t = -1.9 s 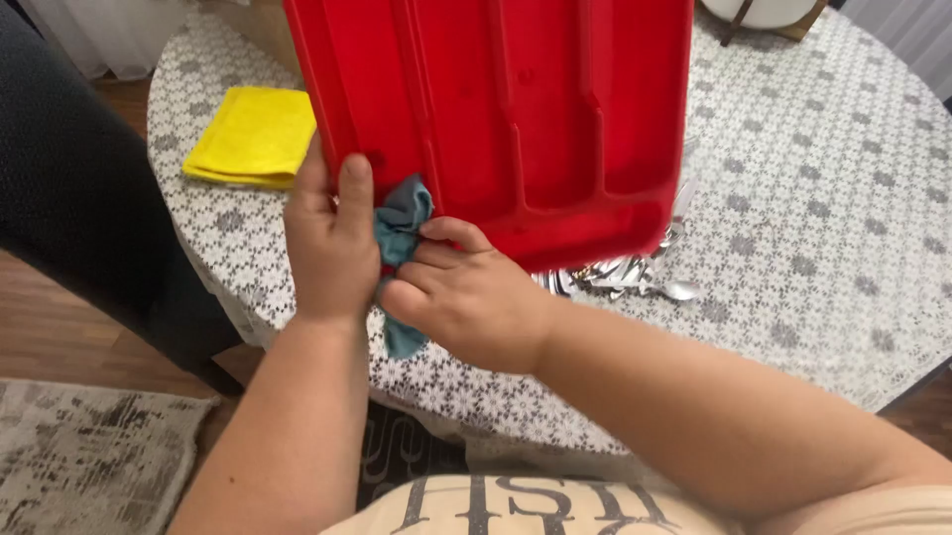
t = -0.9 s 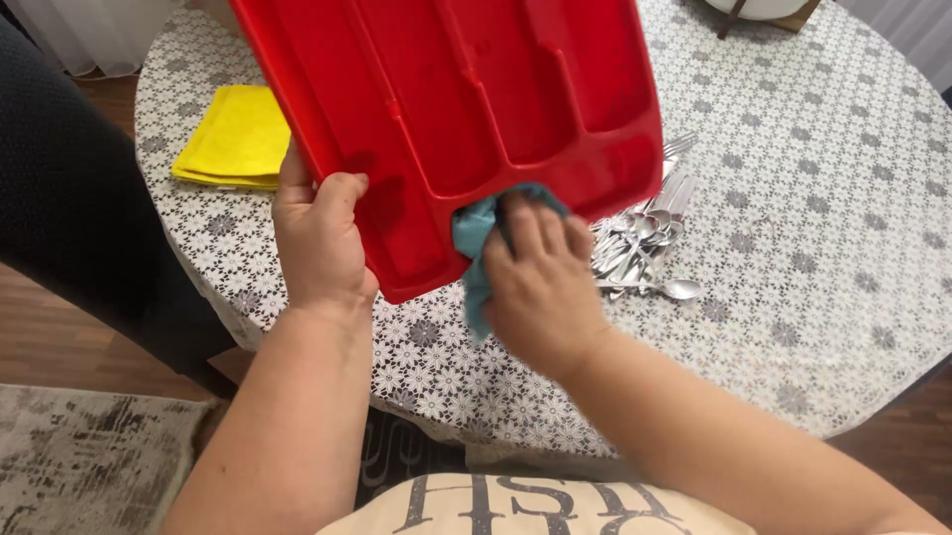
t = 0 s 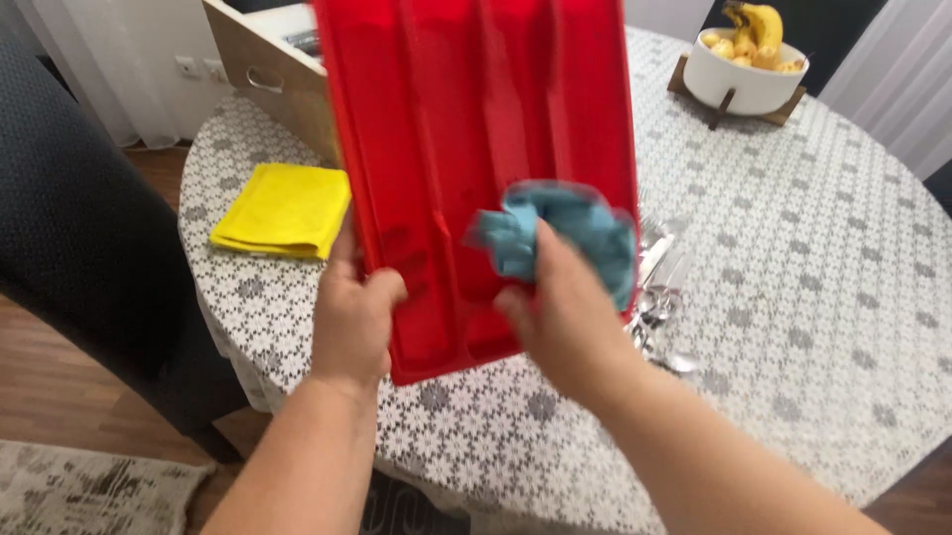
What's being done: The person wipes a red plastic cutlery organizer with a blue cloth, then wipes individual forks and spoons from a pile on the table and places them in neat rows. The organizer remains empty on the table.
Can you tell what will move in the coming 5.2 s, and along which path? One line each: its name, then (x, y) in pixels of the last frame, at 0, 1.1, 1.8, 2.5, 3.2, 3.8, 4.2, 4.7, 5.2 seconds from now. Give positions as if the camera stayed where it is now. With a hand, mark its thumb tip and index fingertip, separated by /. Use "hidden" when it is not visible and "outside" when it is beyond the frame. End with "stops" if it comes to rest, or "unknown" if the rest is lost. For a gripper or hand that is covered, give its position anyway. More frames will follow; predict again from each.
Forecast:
red plastic cutlery organizer: (483, 163) (475, 182) (464, 151) (488, 142) (451, 138) (365, 131) (420, 166) (385, 198) (410, 249)
blue cloth: (558, 230) (549, 221) (579, 152) (445, 263) (417, 303) (643, 235) (607, 286) (438, 370) (476, 118)
left hand: (401, 284)/(374, 191) (409, 309)/(374, 198) (391, 299)/(355, 187) (403, 240)/(373, 175) (363, 244)/(329, 193) (264, 216)/(245, 182) (329, 185)/(380, 165) (316, 255)/(298, 227) (235, 243)/(316, 242)
right hand: (507, 299)/(520, 216) (492, 275)/(524, 251) (527, 178)/(551, 150) (409, 298)/(394, 295) (411, 385)/(381, 349) (602, 237)/(617, 211) (553, 262)/(567, 316) (419, 517)/(386, 392) (487, 137)/(483, 79)

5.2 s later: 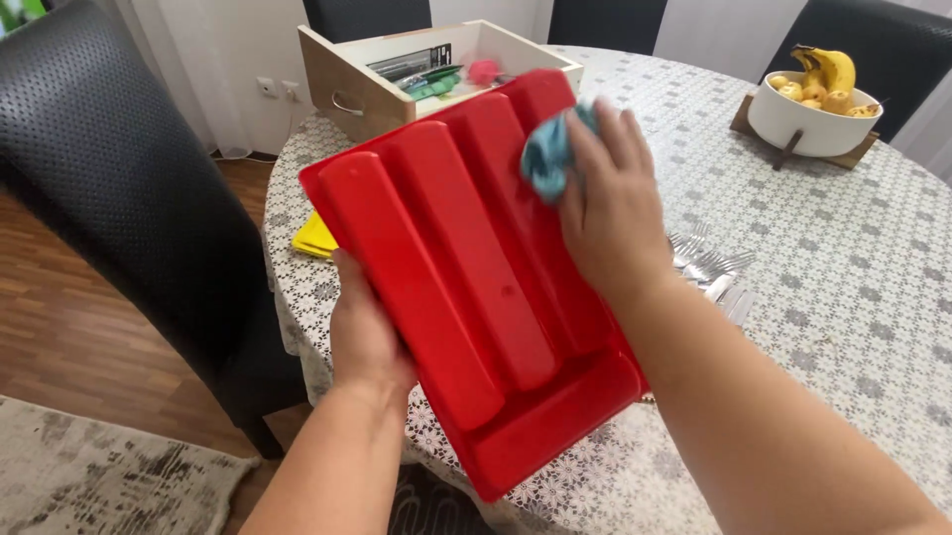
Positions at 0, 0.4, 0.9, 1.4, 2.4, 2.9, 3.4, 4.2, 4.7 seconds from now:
red plastic cutlery organizer: (483, 267) (564, 266) (488, 252) (459, 226) (490, 222) (568, 244) (529, 234) (488, 189) (523, 170)
blue cloth: (558, 152) (416, 139) (513, 129) (598, 261) (593, 244) (521, 89) (670, 37) (700, 237) (663, 292)
left hand: (335, 249)/(400, 253) (368, 226)/(431, 227) (341, 235)/(397, 224) (331, 229)/(383, 229) (344, 199)/(416, 218) (427, 239)/(434, 265) (358, 212)/(422, 214) (362, 219)/(406, 208) (353, 238)/(402, 243)
right hand: (567, 170)/(568, 117) (379, 236)/(350, 167) (471, 205)/(457, 149) (587, 283)/(583, 269) (583, 271)/(591, 251) (363, 149)/(372, 133) (698, 19)/(699, 17) (720, 246)/(692, 253) (602, 298)/(630, 256)

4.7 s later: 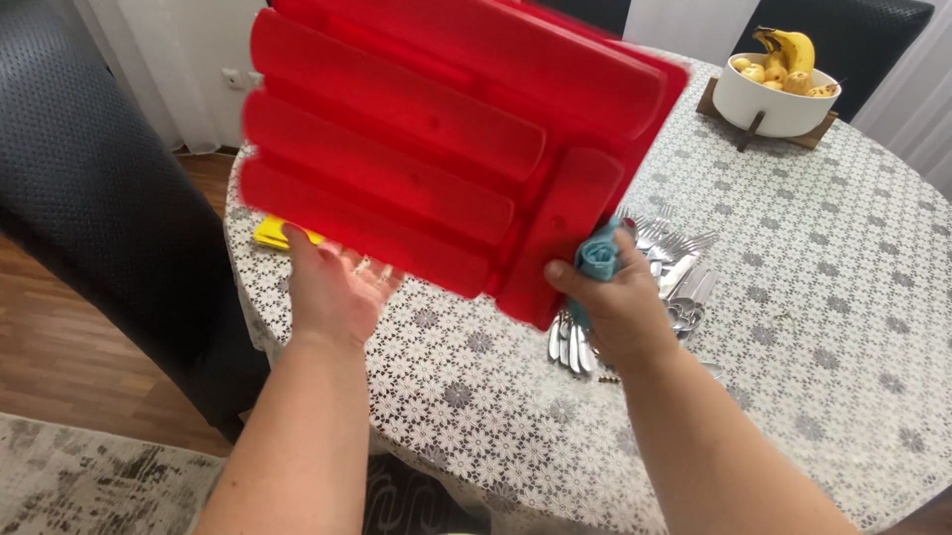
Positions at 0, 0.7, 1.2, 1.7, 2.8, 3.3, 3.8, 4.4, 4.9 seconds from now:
red plastic cutlery organizer: (454, 141) (428, 190) (450, 210) (443, 219) (411, 209) (411, 213) (412, 204) (405, 193) (409, 202)
blue cloth: (598, 260) (515, 310) (482, 144) (498, 262) (515, 257) (323, 94) (399, 274) (282, 150) (352, 314)
left hand: (278, 219)/(341, 225) (371, 269)/(355, 210) (386, 311)/(373, 227) (374, 315)/(356, 240) (341, 319)/(323, 237) (338, 316)/(327, 229) (334, 313)/(324, 227) (300, 274)/(311, 216) (329, 281)/(324, 225)
right hand: (537, 270)/(566, 226) (523, 313)/(529, 307) (455, 195)/(475, 143) (480, 329)/(498, 320) (492, 318)/(502, 291) (313, 202)/(333, 91) (399, 342)/(409, 300) (297, 167)/(269, 118) (358, 390)/(357, 360)

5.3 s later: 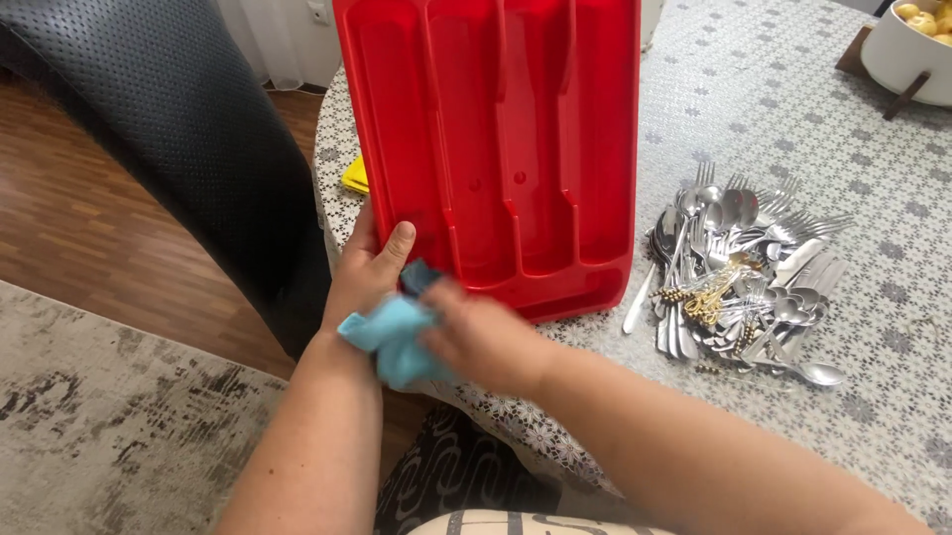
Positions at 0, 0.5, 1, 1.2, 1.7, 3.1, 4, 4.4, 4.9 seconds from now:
blue cloth: (396, 331) (483, 132) (521, 209) (535, 244) (553, 100) (511, 305) (592, 87) (602, 206) (550, 161)
left hand: (417, 225)/(397, 180) (402, 236)/(395, 190) (409, 237)/(385, 179) (417, 234)/(377, 184) (404, 250)/(406, 200) (408, 246)/(388, 182) (409, 245)/(414, 193) (422, 249)/(406, 187) (415, 205)/(402, 180)
right hand: (425, 346)/(421, 321) (418, 243)/(446, 148) (479, 298)/(471, 266) (494, 290)/(483, 278) (475, 210)/(520, 89) (502, 326)/(481, 309) (604, 146)/(579, 124) (596, 278)/(592, 251) (530, 153)/(546, 135)

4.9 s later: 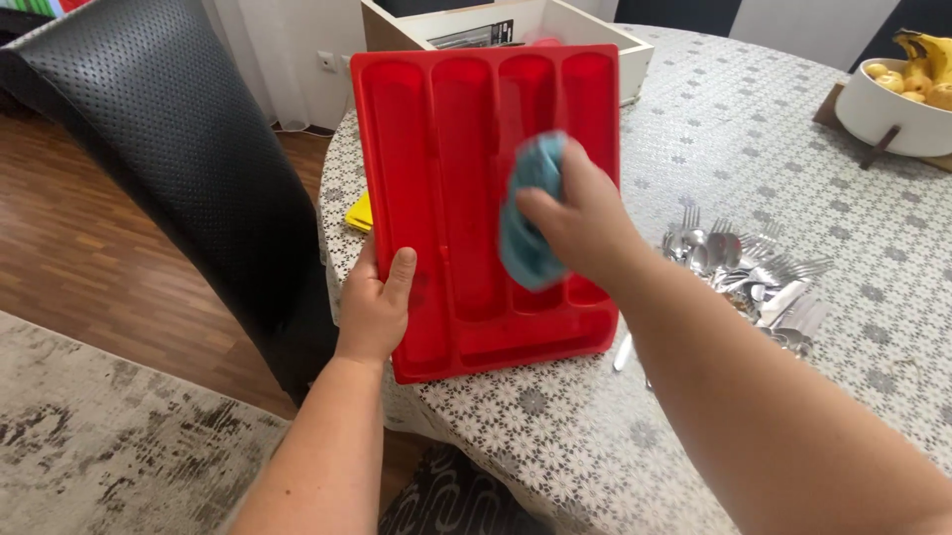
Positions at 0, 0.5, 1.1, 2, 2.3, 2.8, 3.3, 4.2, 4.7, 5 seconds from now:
red plastic cutlery organizer: (491, 215) (481, 215) (488, 215) (505, 270) (504, 279) stops
blue cloth: (535, 208) (475, 196) (498, 269) (811, 359) (916, 366) (934, 377) (853, 365) outside outside outside
small utensil with black and gold handle tip: hidden hidden hidden hidden hidden hidden hidden (868, 391) (881, 430) (881, 430)
left hand: (411, 243)/(403, 219) (403, 242)/(392, 209) (389, 218)/(399, 212) (434, 219)/(417, 245) (579, 258)/(577, 264) (671, 354)/(658, 348) (823, 380)/(824, 384) (810, 407)/(794, 424) (770, 411)/(778, 431) (692, 395)/(671, 398)
right hand: (517, 200)/(532, 185) (459, 252)/(456, 213) (511, 292)/(496, 306) (896, 347)/(841, 319) outside/(930, 356) outside (876, 332)/(877, 337) outside outside outside

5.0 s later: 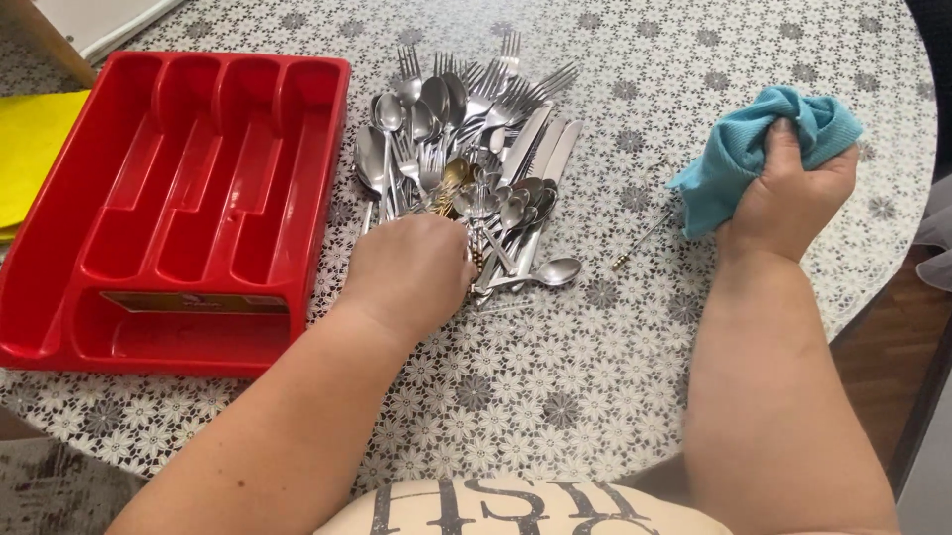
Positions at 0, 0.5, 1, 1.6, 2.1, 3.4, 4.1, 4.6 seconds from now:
blue cloth: (759, 149) (743, 158) (655, 178) (852, 126) (686, 183) (746, 211) (746, 208) (714, 215)
small silver spoon: hidden hidden hidden (655, 150) hidden hidden hidden (715, 64)
left hand: (470, 273)/(445, 286) (458, 229)/(449, 248) (628, 222)/(630, 220) (620, 200)/(610, 228) (644, 239)/(646, 241) (622, 174)/(624, 177) (533, 46)/(539, 32) (712, 173)/(710, 164)
right hand: (783, 119)/(805, 111) (754, 124)/(773, 113) (667, 148)/(673, 148) (919, 97)/(874, 87) (697, 186)/(698, 147) (684, 195)/(702, 186) (682, 190)/(697, 186) (775, 180)/(769, 156)

